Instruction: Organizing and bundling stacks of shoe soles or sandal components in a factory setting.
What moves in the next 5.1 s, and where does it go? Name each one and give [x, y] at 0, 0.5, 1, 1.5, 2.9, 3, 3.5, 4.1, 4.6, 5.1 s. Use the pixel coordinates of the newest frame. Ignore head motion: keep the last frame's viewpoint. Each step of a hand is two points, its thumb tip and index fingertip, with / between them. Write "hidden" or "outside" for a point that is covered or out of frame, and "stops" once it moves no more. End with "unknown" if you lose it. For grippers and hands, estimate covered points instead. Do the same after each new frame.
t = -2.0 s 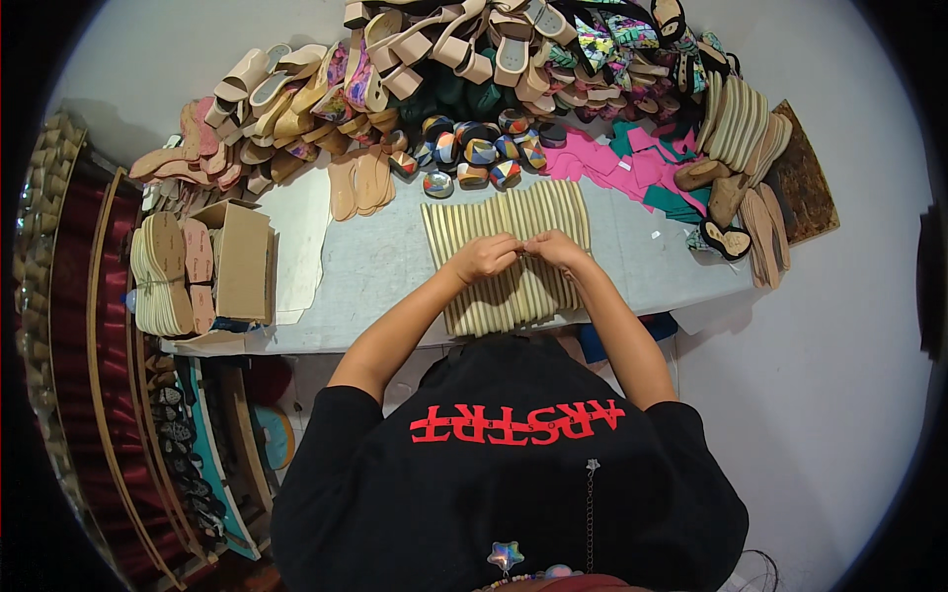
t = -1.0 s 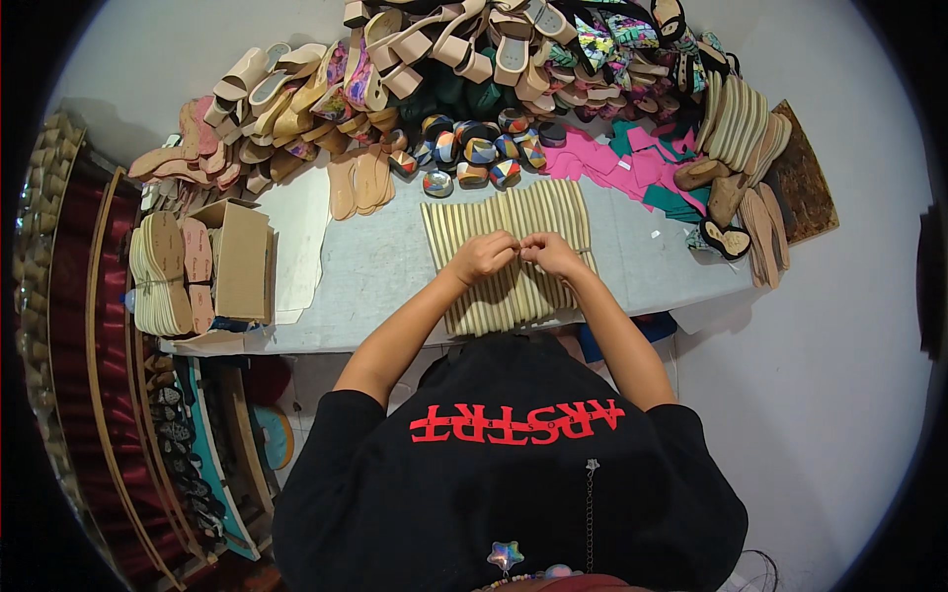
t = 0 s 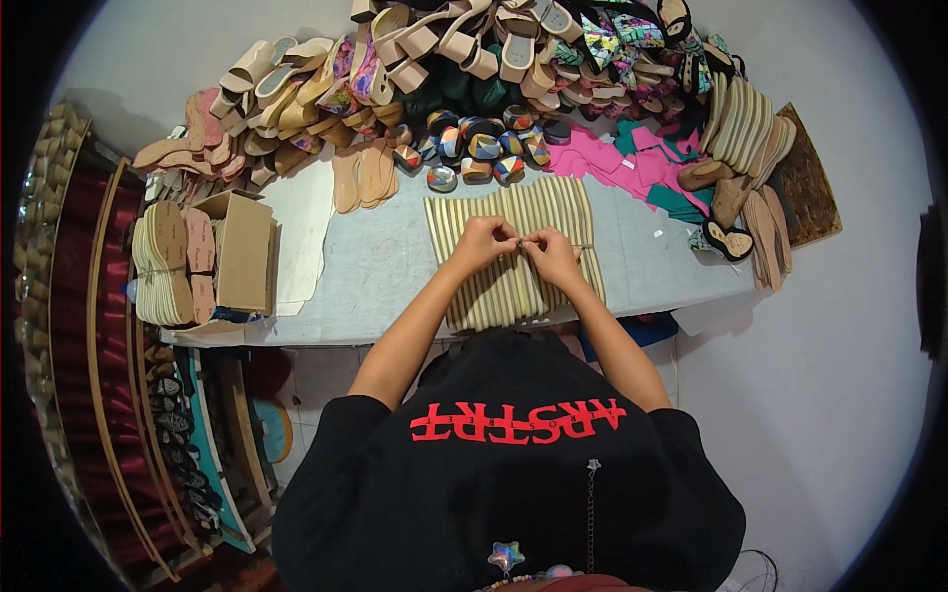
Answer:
left hand: [515, 241]/[512, 239] [514, 238]/[509, 236] [515, 236]/[511, 236] [499, 238]/[505, 230] [507, 226]/[504, 235] [511, 220]/[509, 230] [518, 233]/[517, 233] [510, 240]/[511, 232] [509, 235]/[508, 231] [513, 243]/[517, 237]
right hand: [525, 247]/[527, 245] [530, 236]/[530, 239] [532, 234]/[532, 237] [552, 235]/[550, 238] [529, 243]/[527, 238] [529, 240]/[526, 238] [535, 232]/[526, 237] [535, 243]/[533, 240] stops

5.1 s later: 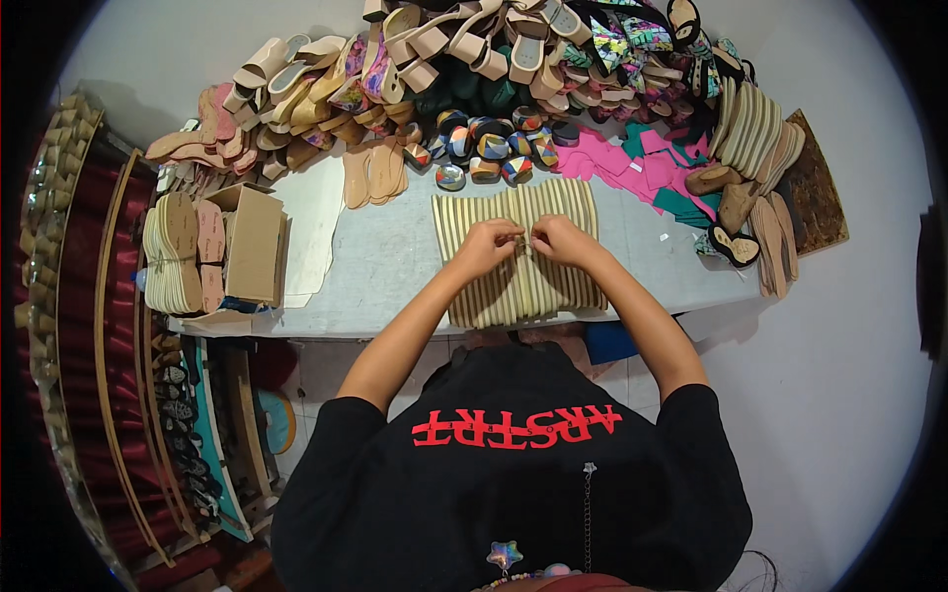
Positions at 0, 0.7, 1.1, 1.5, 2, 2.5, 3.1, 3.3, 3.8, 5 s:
left hand: [518, 243]/[522, 237] [516, 238]/[512, 232] [521, 243]/[512, 242] [528, 253]/[515, 260] [516, 240]/[508, 254] [521, 242]/[523, 249] stops

